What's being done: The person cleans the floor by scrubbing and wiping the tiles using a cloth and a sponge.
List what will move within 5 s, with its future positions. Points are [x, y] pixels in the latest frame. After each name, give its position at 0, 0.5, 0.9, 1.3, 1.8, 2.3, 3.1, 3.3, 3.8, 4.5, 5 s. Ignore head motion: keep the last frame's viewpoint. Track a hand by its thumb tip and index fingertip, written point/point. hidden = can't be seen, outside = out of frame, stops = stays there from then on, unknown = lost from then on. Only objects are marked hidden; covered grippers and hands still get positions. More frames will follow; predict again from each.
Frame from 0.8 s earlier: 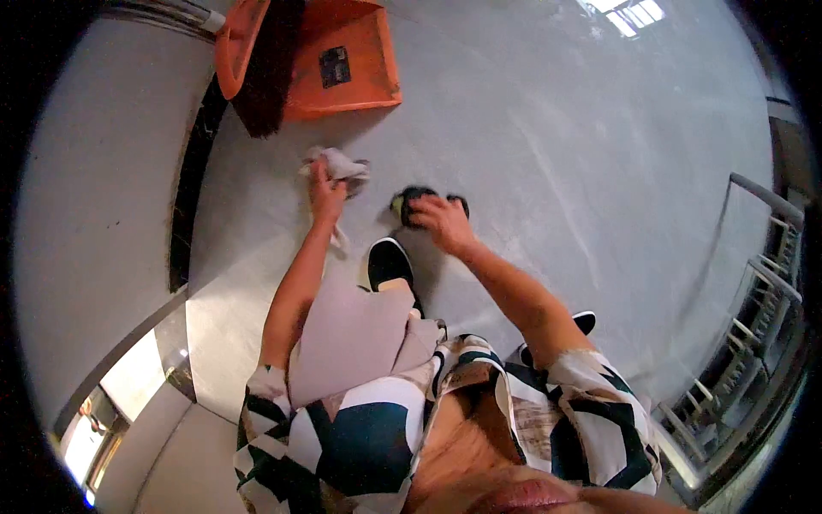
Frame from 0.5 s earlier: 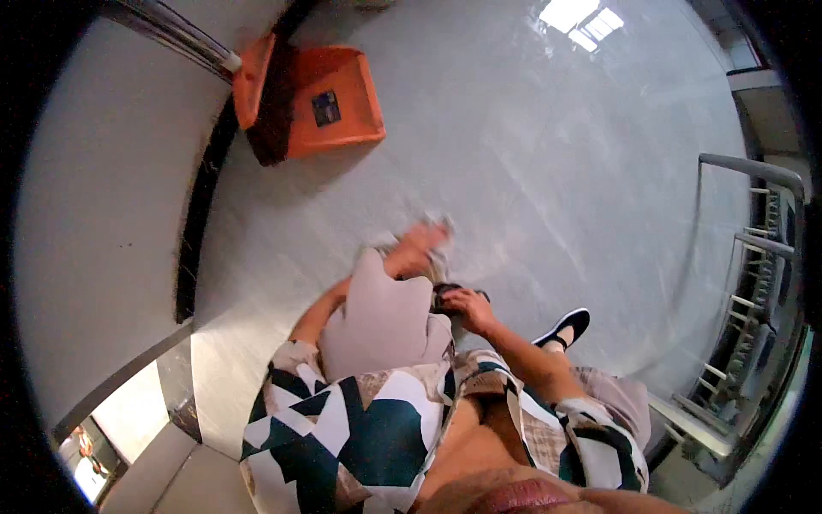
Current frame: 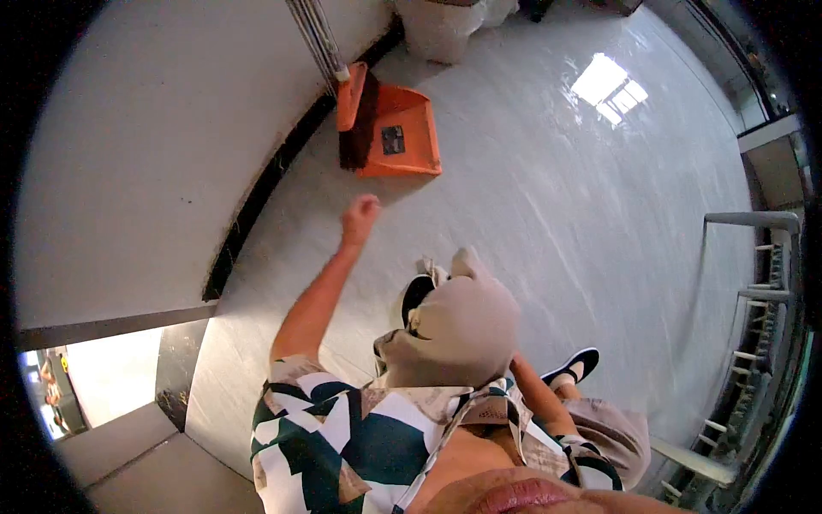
light beige cloth: [434, 271] [434, 271] [434, 271] [434, 271] [434, 271] [434, 271] [434, 271] [434, 271] [434, 271] [434, 271] [457, 289]
orange dustpan and broom set: [388, 135] [388, 135] [388, 135] [388, 135] [388, 135] [388, 135] [388, 135] [388, 135] [383, 99] [547, 108] [594, 144]
left hand: [374, 205]/[373, 202] [297, 89]/[302, 93] [289, 89]/[307, 94] [435, 113]/[482, 139] [529, 144]/[553, 150] [523, 178]/[522, 184] [323, 118]/[321, 114] [300, 83]/[290, 76] [286, 38]/[276, 34] outside [404, 67]/[411, 49]
right hand: [483, 345]/[482, 334] [481, 348]/[479, 338] [485, 349]/[481, 339] [517, 235]/[511, 222] [562, 203]/[552, 207] [603, 221]/[596, 224] [604, 271]/[601, 263] [603, 264]/[602, 248] [592, 297]/[591, 282] [573, 339]/[571, 324] [449, 319]/[444, 297]

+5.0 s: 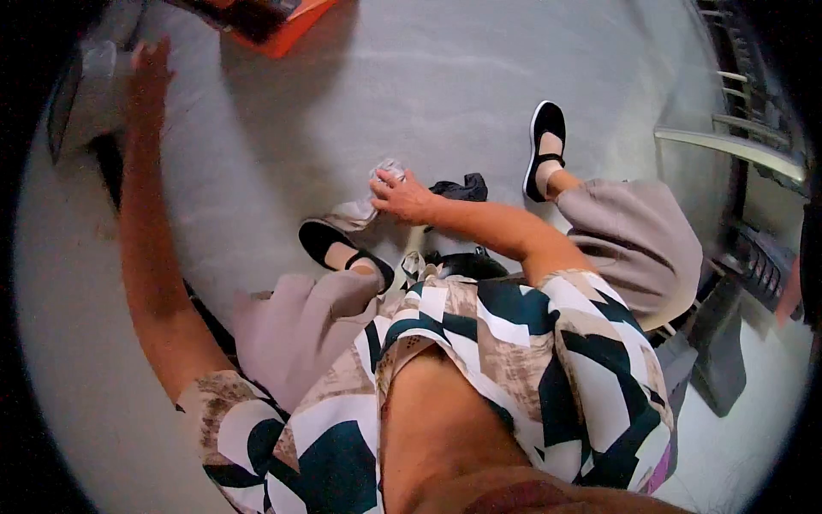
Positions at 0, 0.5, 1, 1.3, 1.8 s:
light beige cloth: [384, 180] [387, 168] [352, 95] [369, 67] [342, 38]
left hand: [162, 73]/[155, 56] [269, 184]/[272, 178] [253, 201]/[253, 199] [261, 211]/[253, 204] [257, 241]/[236, 235]
right hand: [398, 213]/[374, 198] [392, 164]/[386, 151] [375, 89]/[371, 78] [380, 58]/[390, 42] [368, 60]/[367, 23]

